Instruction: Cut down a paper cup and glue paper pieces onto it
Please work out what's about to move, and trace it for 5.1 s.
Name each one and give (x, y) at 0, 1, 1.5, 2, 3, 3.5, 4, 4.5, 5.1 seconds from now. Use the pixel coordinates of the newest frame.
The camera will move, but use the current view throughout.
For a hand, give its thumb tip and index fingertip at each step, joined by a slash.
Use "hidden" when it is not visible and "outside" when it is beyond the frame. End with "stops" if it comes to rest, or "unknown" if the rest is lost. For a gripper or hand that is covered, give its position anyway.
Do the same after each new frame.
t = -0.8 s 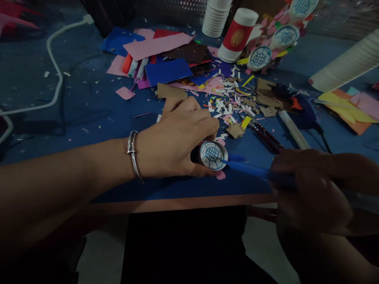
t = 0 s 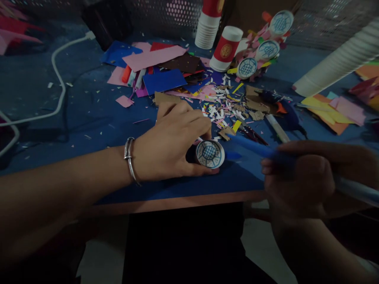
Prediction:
paper cup-bottom turtle with blue grid pattern: (210, 155) (219, 141) (216, 136) (215, 137) (227, 146) (227, 144) (209, 107) (205, 101) (207, 108)
blue marker pen: hidden (290, 133) (290, 131) (300, 124) (284, 131) (283, 129) (280, 113) (284, 118) (295, 110)
left hand: (213, 169)/(205, 144) (212, 144)/(221, 126) (205, 145)/(221, 122) (208, 146)/(219, 122) (211, 153)/(236, 128) (221, 150)/(214, 114) (211, 114)/(191, 88) (209, 109)/(187, 85) (208, 115)/(191, 91)

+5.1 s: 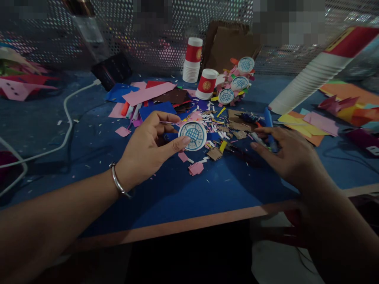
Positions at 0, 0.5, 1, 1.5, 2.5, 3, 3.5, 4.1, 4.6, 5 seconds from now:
paper cup-bottom turtle with blue grid pattern: (192, 136) (194, 139) (195, 140) (195, 141) (199, 145) (225, 116) (263, 64) (249, 68) stops
blue marker pen: (270, 130) (274, 136) (283, 136) (266, 132) (254, 129) (254, 129) (254, 129) (254, 129) (254, 129) (256, 136)
left hand: (194, 142)/(179, 122) (195, 145)/(181, 125) (196, 146)/(182, 126) (194, 147)/(182, 127) (198, 148)/(185, 129) (192, 137)/(176, 117) (189, 140)/(181, 123) (186, 140)/(180, 121) (184, 138)/(178, 119) (183, 138)/(178, 118)
right hand: (254, 143)/(255, 133) (262, 148)/(259, 138) (269, 149)/(267, 139) (250, 142)/(254, 131) (202, 157)/(200, 134) (223, 130)/(226, 107) (256, 74)/(270, 64) (242, 73)/(258, 66) (254, 131)/(259, 125) (253, 141)/(257, 136)

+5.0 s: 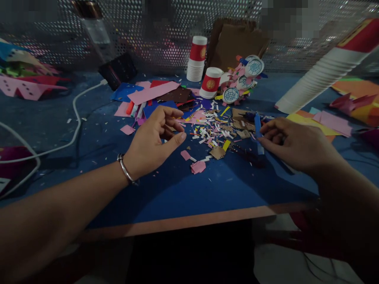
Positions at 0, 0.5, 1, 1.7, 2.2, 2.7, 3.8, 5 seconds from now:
blue marker pen: (259, 134) (256, 135) (258, 150) (269, 152) (266, 146) (271, 151) hidden (259, 151)
red and white paper cup: (211, 83) (211, 83) (211, 83) (211, 83) (209, 83) (205, 58) (204, 133) (153, 132)
red and white paper cup: hidden hidden hidden hidden hidden (202, 82) (222, 129) (223, 112)
left hand: (185, 137)/(181, 116) (184, 134)/(180, 118) (183, 145)/(181, 148) (165, 127)/(161, 117) (215, 84)/(213, 62) (203, 43)/(199, 41) (199, 157)/(206, 115) (151, 147)/(156, 119)
right hand: (257, 141)/(261, 135) (260, 149)/(262, 144) (261, 158)/(259, 155) (267, 157)/(264, 157) (268, 156)/(266, 159) (273, 155)/(270, 157) (225, 136)/(234, 140) (237, 115)/(244, 120)

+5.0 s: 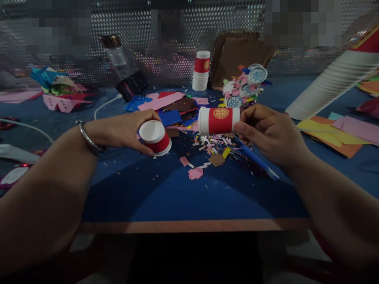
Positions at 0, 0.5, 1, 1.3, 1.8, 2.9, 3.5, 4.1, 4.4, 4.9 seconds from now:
red and white paper cup: (219, 121) (208, 131) (203, 131) (207, 131) (210, 132) (204, 127) (205, 128) (202, 127) (210, 132) (220, 137)
dark red-handled scissors: (246, 160) (246, 160) (246, 160) (246, 160) (246, 160) (246, 160) (246, 158) (266, 160) (265, 172) (247, 176)
left hand: (153, 153)/(159, 127) (202, 149)/(219, 105) (196, 144)/(217, 107) (207, 147)/(212, 114) (202, 146)/(211, 131) (201, 143)/(201, 117) (202, 139)/(199, 117) (201, 139)/(195, 117) (208, 142)/(205, 125) (217, 158)/(212, 128)
right hand: (232, 124)/(240, 128) (221, 137)/(230, 138) (229, 132)/(231, 136) (240, 119)/(240, 125) (262, 110)/(263, 113) (238, 157)/(242, 160) (246, 164)/(247, 166) (265, 167)/(270, 170) (258, 177)/(267, 170) (253, 157)/(230, 168)

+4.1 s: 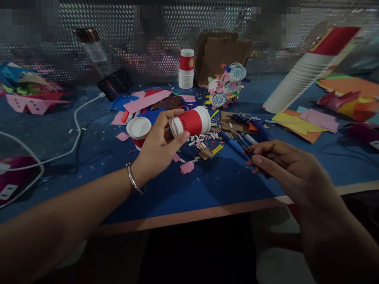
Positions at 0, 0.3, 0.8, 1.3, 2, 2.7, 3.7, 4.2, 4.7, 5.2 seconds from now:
red and white paper cup: (191, 123) (198, 128) (207, 131) (211, 131) (208, 125) (209, 127) (218, 138) (221, 134) (220, 135) (221, 138)
dark red-handled scissors: (249, 150) (248, 160) (234, 165) (221, 162) (218, 160) (219, 160) (219, 161) (223, 163) stops
left hand: (190, 135)/(184, 114) (197, 137)/(193, 121) (206, 152)/(200, 124) (211, 155)/(193, 125) (212, 153)/(188, 123) (213, 151)/(189, 124) (206, 155)/(202, 131) (213, 158)/(200, 134) (215, 159)/(201, 137) (217, 160)/(207, 144)
right hand: (248, 157)/(253, 159) (243, 165)/(249, 158) (236, 147)/(218, 159) (220, 151)/(209, 167) (218, 149)/(210, 171) (215, 149)/(212, 171) (215, 147)/(209, 171) (218, 149)/(212, 166) (216, 150)/(211, 171) (221, 148)/(215, 173)

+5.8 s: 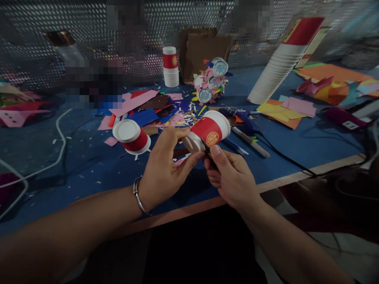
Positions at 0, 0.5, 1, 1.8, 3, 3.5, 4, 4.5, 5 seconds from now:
red and white paper cup: (208, 132) (208, 130) (213, 130) (213, 131) (201, 119) (213, 132) stops
left hand: (203, 156)/(193, 138) (202, 142)/(193, 127) (207, 155)/(201, 125) (207, 154)/(203, 131) (197, 140)/(181, 120) (206, 159)/(198, 134) (209, 148)/(199, 135) (210, 151)/(197, 130) (207, 156)/(203, 126)
right hand: (208, 144)/(207, 170) (206, 145)/(206, 170) (207, 148)/(209, 172) (207, 152)/(206, 173) (204, 148)/(207, 172) (213, 145)/(206, 172) (210, 148)/(205, 172) (208, 150)/(207, 175) (207, 154)/(207, 177)

